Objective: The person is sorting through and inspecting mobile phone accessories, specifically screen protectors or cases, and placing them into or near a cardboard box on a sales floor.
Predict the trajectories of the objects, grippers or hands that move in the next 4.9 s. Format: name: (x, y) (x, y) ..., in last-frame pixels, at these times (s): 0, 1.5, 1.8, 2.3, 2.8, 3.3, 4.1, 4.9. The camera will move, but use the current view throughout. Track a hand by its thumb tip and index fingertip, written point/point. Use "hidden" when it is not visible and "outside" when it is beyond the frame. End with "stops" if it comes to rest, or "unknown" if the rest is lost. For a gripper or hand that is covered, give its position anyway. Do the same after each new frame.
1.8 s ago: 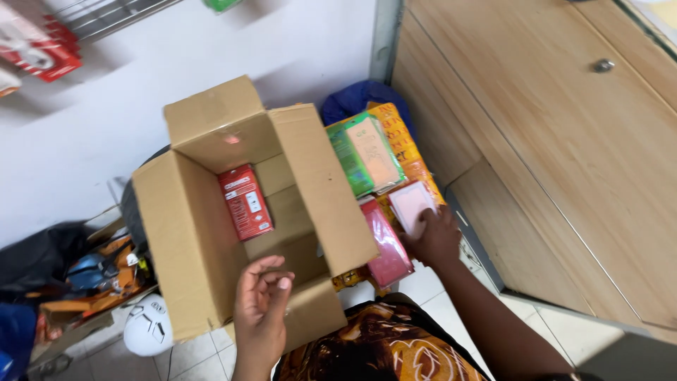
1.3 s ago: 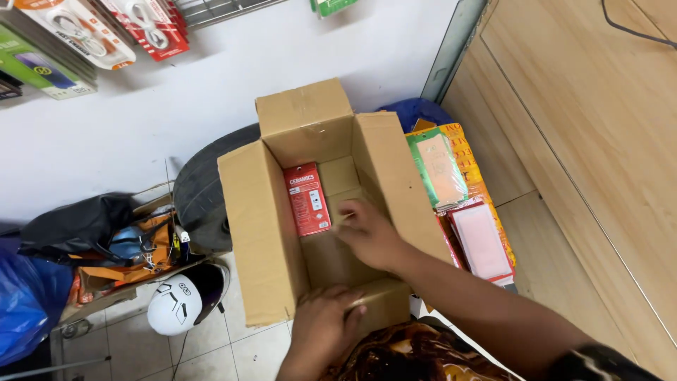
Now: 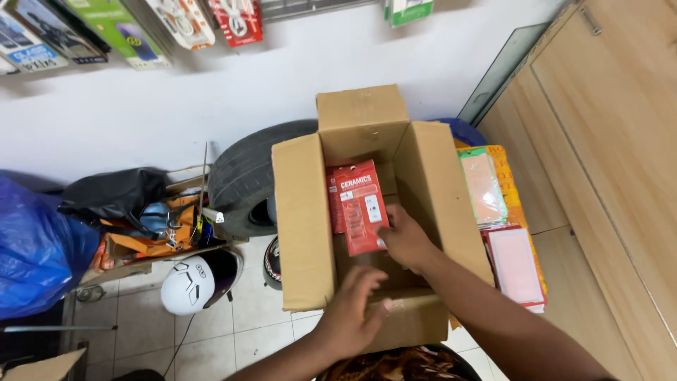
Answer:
red Ceramics packet: (361, 207) (474, 319) (472, 317) (482, 316) (473, 313) (452, 283) (449, 284) (513, 241)
pale pink screen protector: hidden hidden hidden hidden (462, 304) (490, 273) (462, 283) (515, 242)
left hand: (393, 308)/(390, 281) (482, 363)/(446, 265) (465, 347)/(447, 266) (482, 359)/(454, 262) (471, 339)/(448, 249) (453, 292)/(463, 270) (452, 265)/(472, 232) (422, 268)/(417, 241)
right hand: (379, 227)/(380, 212) (471, 336)/(460, 324) (468, 337)/(463, 328) (474, 331)/(469, 326) (489, 311)/(489, 306) (561, 293)/(577, 245) (470, 273)/(485, 256) (497, 266)/(524, 252)

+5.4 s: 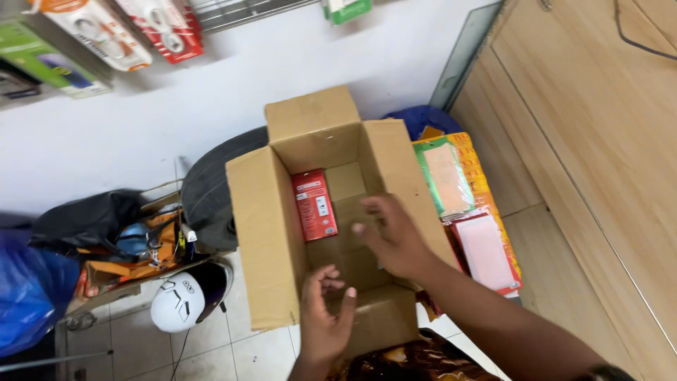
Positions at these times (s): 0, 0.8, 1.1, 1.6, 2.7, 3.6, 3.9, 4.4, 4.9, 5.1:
red Ceramics packet: (314, 204) (313, 199) (323, 220) (346, 277) (361, 308) (375, 321) (364, 315) (376, 324) (368, 350) (370, 349)
peach screen protector: hidden hidden hidden (342, 275) (358, 322) hidden hidden hidden hidden hidden
left hand: (350, 290)/(333, 268) (340, 292)/(322, 268) (320, 261)/(296, 238) (294, 250)/(367, 234) (329, 372)/(375, 254) outside/(385, 280) outside/(381, 269) outside/(388, 270) (346, 320)/(382, 273) (350, 314)/(377, 274)
right hand: (359, 228)/(366, 202) (327, 215)/(334, 204) (355, 242)/(358, 229) (387, 292)/(387, 262) (368, 330)/(368, 304) (389, 326)/(364, 310) (381, 322)/(369, 313) (388, 332)/(377, 331) (391, 363)/(389, 341) (395, 358)/(396, 343)

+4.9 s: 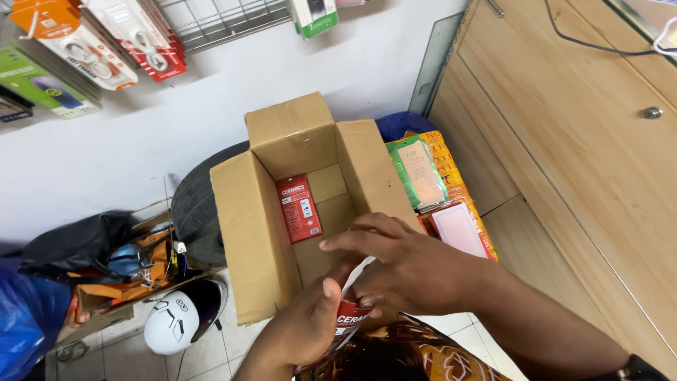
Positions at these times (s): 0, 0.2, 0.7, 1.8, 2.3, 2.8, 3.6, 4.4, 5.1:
red Ceramics packet: (349, 307) (352, 309) (354, 294) (462, 214) (460, 222) (454, 227) (462, 228) stops
peach screen protector: hidden hidden (442, 221) (466, 231) (458, 225) (452, 228) (454, 238) stops
red Ceramics packet: (298, 208) (298, 208) (298, 208) (298, 208) (298, 208) (298, 208) (295, 202) (301, 208) (244, 278)
left hand: (327, 280)/(364, 248) (332, 278)/(361, 252) (318, 239)/(359, 234) (398, 256)/(405, 226) (347, 273)/(371, 265) (315, 290)/(346, 274) (308, 294)/(310, 282) (301, 296)/(303, 282) (213, 264)/(297, 259)
right hand: (372, 319)/(369, 299) (377, 316)/(376, 302) (502, 180)/(498, 174) (460, 266)/(488, 231) (456, 247)/(473, 230) (458, 240)/(478, 228) (298, 214)/(317, 200) (323, 224)/(326, 205) (328, 302)/(334, 263)

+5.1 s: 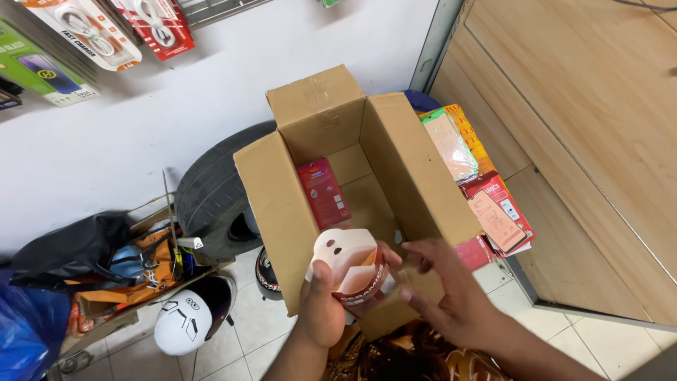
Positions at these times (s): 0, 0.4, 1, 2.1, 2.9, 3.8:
red Ceramics packet: (353, 273) (412, 284) (490, 282) (551, 216) (483, 223) (483, 223)
pale pink screen protector: (355, 275) (445, 293) (599, 266) (596, 216) (536, 206) (536, 206)
left hand: (306, 261)/(381, 250) (429, 328)/(405, 238) (486, 293)/(489, 247) (520, 261)/(494, 222) (414, 233)/(404, 222) (354, 202)/(315, 191)
right hand: (403, 294)/(404, 253) (429, 294)/(426, 276) (551, 266)/(543, 230) (560, 224)/(549, 214) (485, 232)/(488, 207) (506, 213)/(519, 199)

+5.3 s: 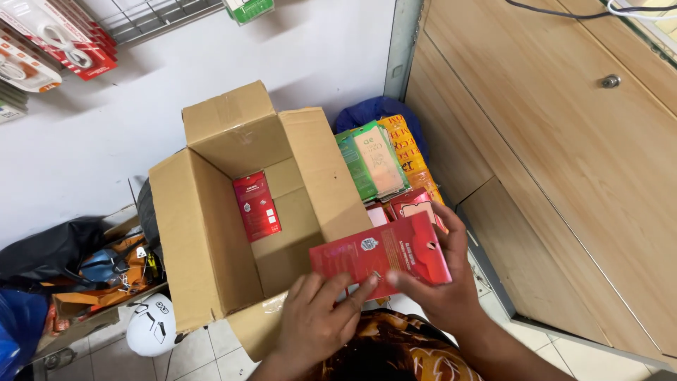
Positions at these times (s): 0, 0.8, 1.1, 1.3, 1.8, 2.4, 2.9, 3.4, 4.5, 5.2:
shiny crimson packet: (381, 257) (345, 277) (347, 279) (353, 280) (350, 291) (352, 294) (345, 310) (339, 325) (379, 257) (379, 257)
clear screen protector: hidden hidden hidden hidden hidden hidden (391, 256) (377, 302) (379, 257) (379, 257)
shiny crimson packet: (256, 206) (256, 206) (256, 206) (256, 206) (256, 206) (256, 206) (256, 206) (256, 206) (256, 206) (269, 200)
left hand: (355, 300)/(372, 270) (358, 297)/(321, 251) (357, 296)/(322, 257) (365, 302)/(326, 256) (370, 305)/(335, 270) (368, 308)/(345, 274) (357, 303)/(327, 270) (322, 301)/(322, 288) (276, 328)/(259, 287) (283, 334)/(269, 293)
right hand: (392, 272)/(432, 205) (411, 267)/(416, 252) (398, 294)/(398, 275) (406, 286)/(399, 277) (403, 311)/(403, 288) (399, 313)/(395, 311) (403, 276)/(418, 225) (389, 280)/(394, 251) (402, 230)/(407, 211) (278, 215)/(285, 210)

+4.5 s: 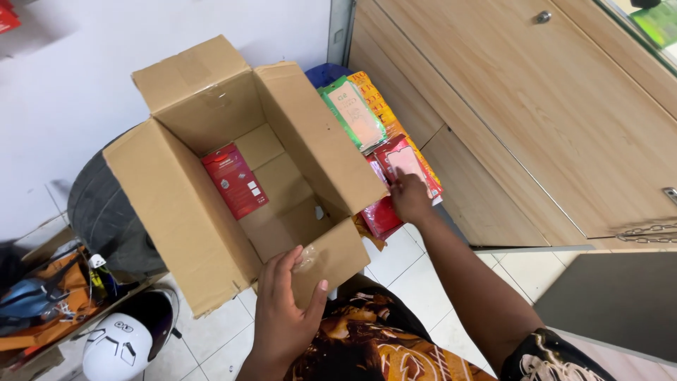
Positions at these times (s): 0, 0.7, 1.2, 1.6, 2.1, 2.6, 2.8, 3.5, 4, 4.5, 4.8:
shiny crimson packet: (235, 181) (247, 182) (252, 189) (336, 266) (319, 294) (313, 271) (335, 268) (397, 252) (426, 221) (447, 198) (447, 197)
left hand: (323, 283)/(297, 247) (324, 292)/(300, 256) (316, 283)/(286, 247) (299, 255)/(293, 219) (284, 267)/(283, 240) (325, 266)/(270, 226) (377, 281)/(303, 222) (415, 271)/(375, 212) (437, 243)/(408, 183) (451, 222)/(423, 159) (444, 225)/(425, 169)
right hand: (395, 186)/(396, 168) (261, 195)/(266, 190) (264, 196)/(264, 182) (357, 282)/(338, 255) (351, 321)/(322, 309) (336, 329)/(314, 290) (348, 326)/(323, 279) (419, 257)/(413, 246) (448, 231)/(439, 221) (480, 202)/(476, 191) (484, 196)/(478, 185)

